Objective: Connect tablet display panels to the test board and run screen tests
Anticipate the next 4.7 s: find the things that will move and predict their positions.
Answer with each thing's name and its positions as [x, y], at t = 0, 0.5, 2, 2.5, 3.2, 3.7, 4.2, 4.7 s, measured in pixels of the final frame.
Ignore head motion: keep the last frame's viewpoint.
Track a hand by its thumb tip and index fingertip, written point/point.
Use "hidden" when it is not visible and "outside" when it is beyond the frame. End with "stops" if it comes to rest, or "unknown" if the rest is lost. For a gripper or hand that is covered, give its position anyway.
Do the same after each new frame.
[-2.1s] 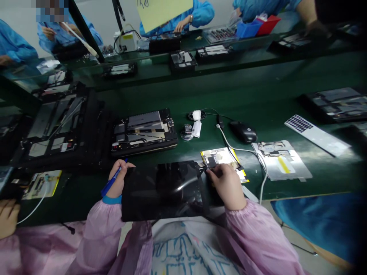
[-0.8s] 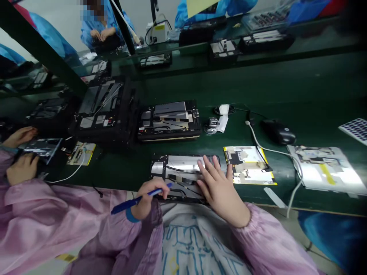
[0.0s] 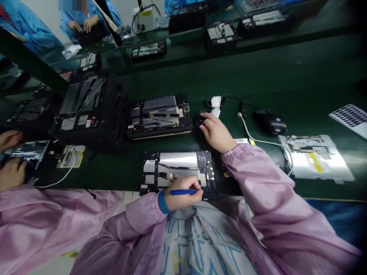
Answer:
black tablet display panel: [178, 174] [178, 174] hidden [190, 120] [159, 74] [136, 79] stops
black tablet display panel: [159, 116] [159, 116] [159, 116] [159, 116] [159, 116] [144, 120] [155, 141] [168, 180]
blue pen: [185, 192] [170, 187] hidden [96, 160] [123, 156] [125, 161] [101, 183] [127, 181]
left hand: [201, 194]/[198, 194] [192, 183]/[182, 183] unknown
right hand: [199, 127]/[198, 128] [196, 138]/[196, 138] unknown

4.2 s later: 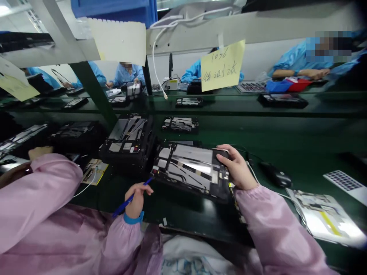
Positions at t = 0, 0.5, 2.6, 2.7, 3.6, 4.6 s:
black tablet display panel: [192, 170] [194, 209] hidden [210, 200] [227, 202] [227, 202]
blue pen: [132, 198] [149, 203] [151, 196] [154, 191] [252, 203] [232, 196]
yellow-edged test board: [236, 200] [236, 200] [236, 200] [236, 200] [264, 199] [260, 198]
thin black pry tool: hidden hidden hidden hidden [279, 208] [268, 218]
left hand: [139, 186]/[146, 187] [161, 195]/[158, 192] [167, 184]/[158, 185] [168, 183]/[156, 183] [262, 199]/[257, 196] [234, 194]/[236, 192]
right hand: [215, 155]/[216, 150] [212, 199]/[215, 186] unknown

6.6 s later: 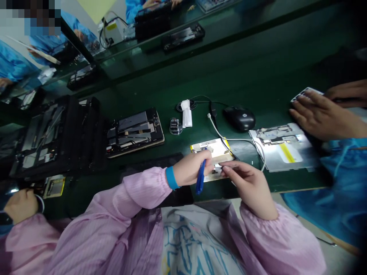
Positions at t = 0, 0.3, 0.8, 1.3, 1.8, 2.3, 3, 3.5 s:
black tablet display panel: [163, 182] [163, 182] [163, 182] [163, 182] [163, 182] [154, 185] [148, 192] [151, 192]
blue pen: [201, 176] [200, 172] [193, 172] [194, 175] [196, 175] [131, 174] [109, 188] [120, 181]
yellow-edged test board: [213, 158] [214, 159] [217, 156] [217, 156] [215, 157] [208, 160] [189, 172] [189, 172]
left hand: [215, 170]/[206, 168] [201, 169]/[202, 167] [197, 162]/[196, 166] [194, 167]/[195, 168] [197, 165]/[196, 167] [141, 162]/[132, 167] [116, 177]/[110, 180] [124, 169]/[118, 174]
right hand: [223, 167]/[219, 166] [223, 171]/[219, 168] [209, 174]/[205, 165] [206, 174]/[202, 165] [201, 174]/[201, 165] [201, 165]/[203, 156] [202, 175]/[205, 150] [172, 190]/[172, 172]

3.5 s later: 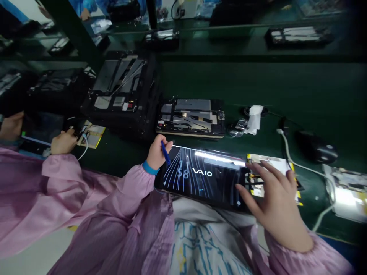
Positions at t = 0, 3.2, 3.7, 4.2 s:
blue pen: [165, 153] [154, 149] stops
left hand: [173, 143]/[165, 145] [166, 140]/[161, 148] [170, 142]/[160, 144] [171, 142]/[161, 142]
right hand: [235, 184]/[243, 166] [173, 144]/[171, 148] [256, 191]/[253, 194] [258, 219]/[259, 219]

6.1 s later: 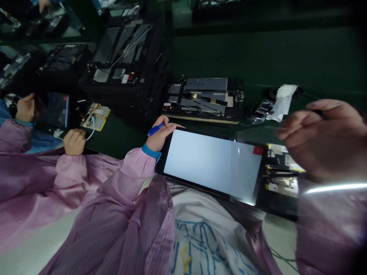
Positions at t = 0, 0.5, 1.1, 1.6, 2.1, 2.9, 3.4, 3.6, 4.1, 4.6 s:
black tablet display panel: [212, 165] [212, 163] [212, 162] [212, 164] [213, 164] [210, 165] [206, 160] [208, 158] [208, 156] [205, 155]
blue pen: [157, 129] [158, 131] [156, 129] [156, 128] [154, 127] [156, 128] [154, 125] [154, 123] [157, 123] [160, 122]
white USB cable: [361, 169] [361, 169] [361, 169] [361, 169] [361, 169] [361, 169] [361, 169] [311, 151] [354, 174] outside
left hand: [178, 125]/[166, 126] [177, 125]/[167, 126] [174, 119]/[166, 125] [175, 119]/[165, 124] [172, 123]/[163, 123] [174, 124]/[165, 125] [173, 120]/[163, 122] [173, 120]/[163, 121] stops
right hand: [354, 104]/[296, 110] [204, 199]/[196, 177] [217, 178]/[210, 176] [256, 186]/[272, 162] [248, 192]/[271, 163] [215, 193]/[208, 185] [292, 165]/[290, 152] [324, 115]/[328, 117] [292, 167]/[276, 172] [287, 169]/[274, 178]

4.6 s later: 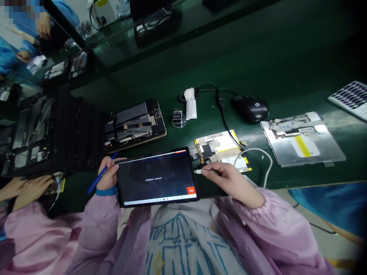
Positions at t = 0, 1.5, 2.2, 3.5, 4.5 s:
blue pen: [102, 173] [101, 182] [103, 179] [101, 178] [102, 175]
white USB cable: [263, 151] [248, 156] [244, 156] [263, 183] [269, 165]
right hand: [202, 170]/[202, 177] [198, 180]/[195, 178] [193, 185]/[192, 179] [253, 147]/[258, 153] [262, 142]/[297, 111]

